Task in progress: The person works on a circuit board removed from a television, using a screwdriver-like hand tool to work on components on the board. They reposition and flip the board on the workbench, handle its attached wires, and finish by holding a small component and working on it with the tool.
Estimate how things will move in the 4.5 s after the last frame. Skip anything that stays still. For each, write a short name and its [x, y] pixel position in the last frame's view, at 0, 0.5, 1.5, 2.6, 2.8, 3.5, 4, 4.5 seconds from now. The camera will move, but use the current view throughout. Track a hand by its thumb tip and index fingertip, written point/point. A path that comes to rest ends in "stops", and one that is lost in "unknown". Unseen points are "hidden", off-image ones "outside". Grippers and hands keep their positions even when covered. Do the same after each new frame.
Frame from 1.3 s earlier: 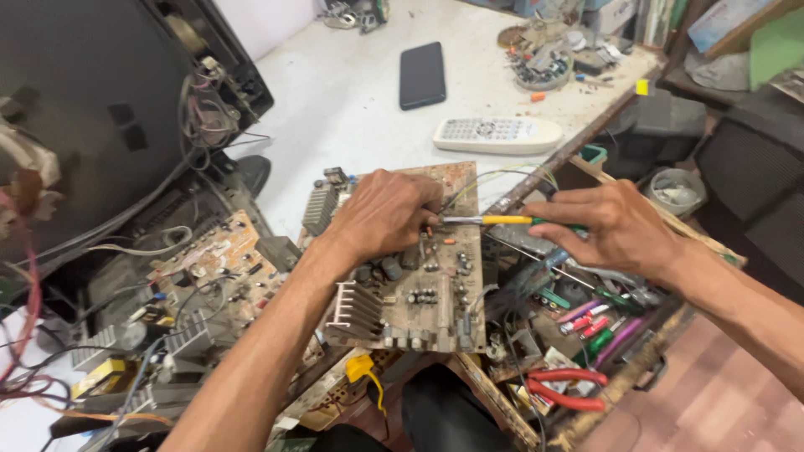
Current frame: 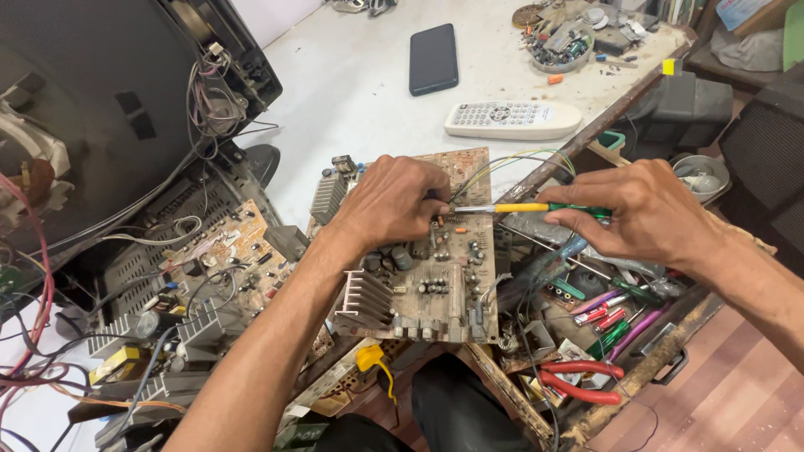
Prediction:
dusty brown circuit board with heat sinks and wires: [411, 249] [410, 251] [408, 250] [421, 243] [431, 239] [444, 231] [424, 254] [444, 168]
short screwdriver with green handle and yellow sleeve: [534, 207] [532, 208] [529, 207] [601, 321] [578, 317] stops
left hand: [434, 209]/[435, 208] [442, 212]/[437, 209] [435, 210]/[430, 210] [431, 188]/[450, 159] [434, 176]/[452, 142] [447, 152]/[459, 132] [432, 169]/[427, 163] [410, 167]/[413, 160]
right hand: [552, 221]/[546, 199] [546, 230]/[535, 205] [547, 226]/[534, 197] [618, 340]/[612, 315] [593, 286]/[581, 268] [484, 197]/[470, 195] [455, 223]/[460, 216] [428, 195]/[429, 193]

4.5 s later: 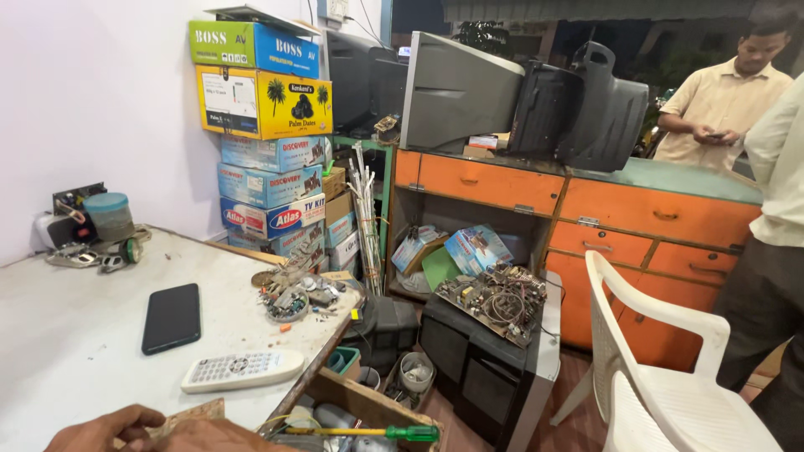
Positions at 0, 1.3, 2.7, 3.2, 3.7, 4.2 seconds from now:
dusty brown circuit board with heat sinks and wires: [195, 421] outside outside outside outside outside
left hand: [145, 431]/[150, 420] [166, 431]/[190, 413] [173, 435]/[193, 412] outside/[193, 439] [144, 437]/[152, 436] outside
right hand: outside outside/[213, 451] outside outside outside [298, 402]/[278, 391]

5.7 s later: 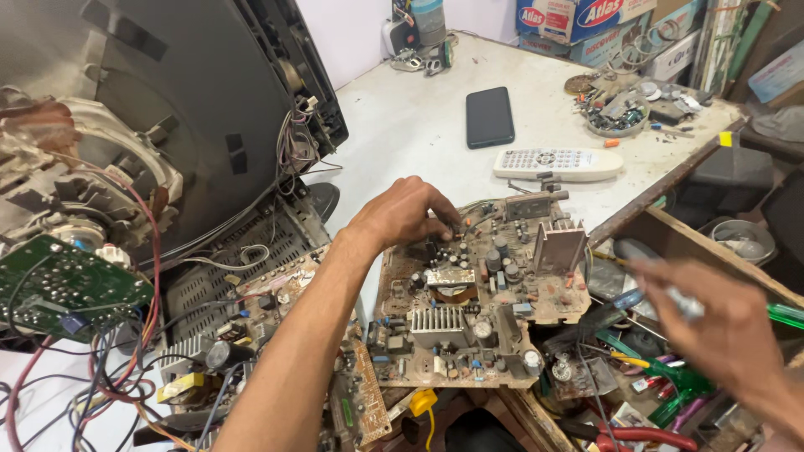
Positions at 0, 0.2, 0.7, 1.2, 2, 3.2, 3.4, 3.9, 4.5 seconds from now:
short screwdriver with green handle and yellow sleeve: [644, 364] [644, 364] [647, 355] [737, 403] [509, 281] [494, 260] stops
left hand: [448, 236]/[461, 221] [441, 238]/[460, 221] [443, 225]/[454, 211] [459, 222]/[449, 214] [461, 217]/[455, 219] [462, 218]/[460, 217] [460, 218]/[458, 217] [457, 216]/[456, 217] [455, 214]/[454, 214]
right hand: [647, 293]/[638, 268] [639, 368]/[637, 335] [644, 364]/[640, 344] [694, 389]/[681, 358] [531, 312]/[514, 258] [525, 281]/[499, 245] [522, 277]/[497, 247] [520, 275]/[498, 250] [531, 269]/[506, 242]

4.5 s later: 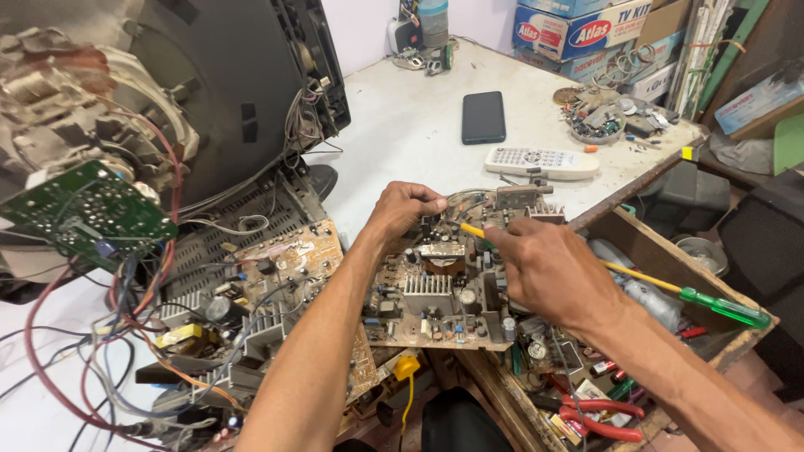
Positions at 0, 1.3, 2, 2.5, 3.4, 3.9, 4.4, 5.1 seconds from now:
right hand: [512, 255]/[491, 230] [509, 265]/[484, 234] [514, 278]/[485, 230] [514, 283]/[480, 228] [510, 261]/[493, 238] [522, 277]/[494, 229] [521, 273]/[486, 216] [521, 259]/[503, 238]

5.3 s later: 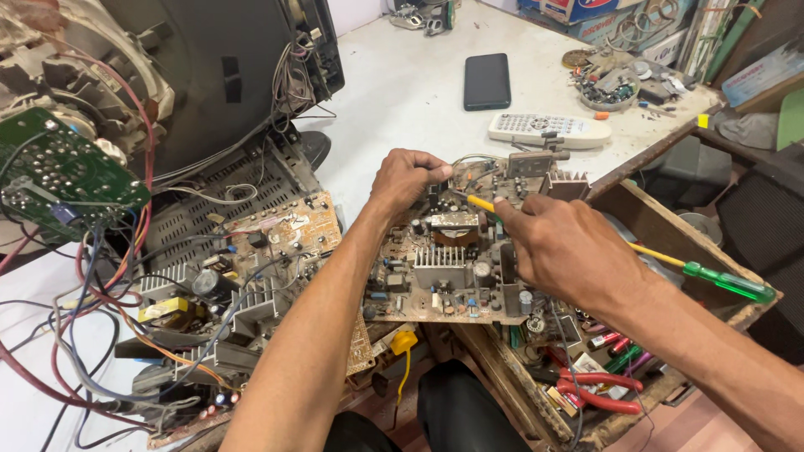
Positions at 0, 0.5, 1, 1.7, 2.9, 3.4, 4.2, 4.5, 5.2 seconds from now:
short screwdriver with green handle and yellow sleeve: [494, 208] [504, 199] [497, 205] [499, 199] [500, 201] [499, 203] [508, 199] [510, 205] [504, 201]
right hand: [525, 234]/[503, 205] [533, 234]/[512, 206] [531, 231]/[502, 202] [524, 221]/[505, 200] [518, 218]/[511, 196] [520, 220]/[509, 201] [535, 231]/[517, 190] [527, 226]/[518, 206] [524, 218]/[510, 200]

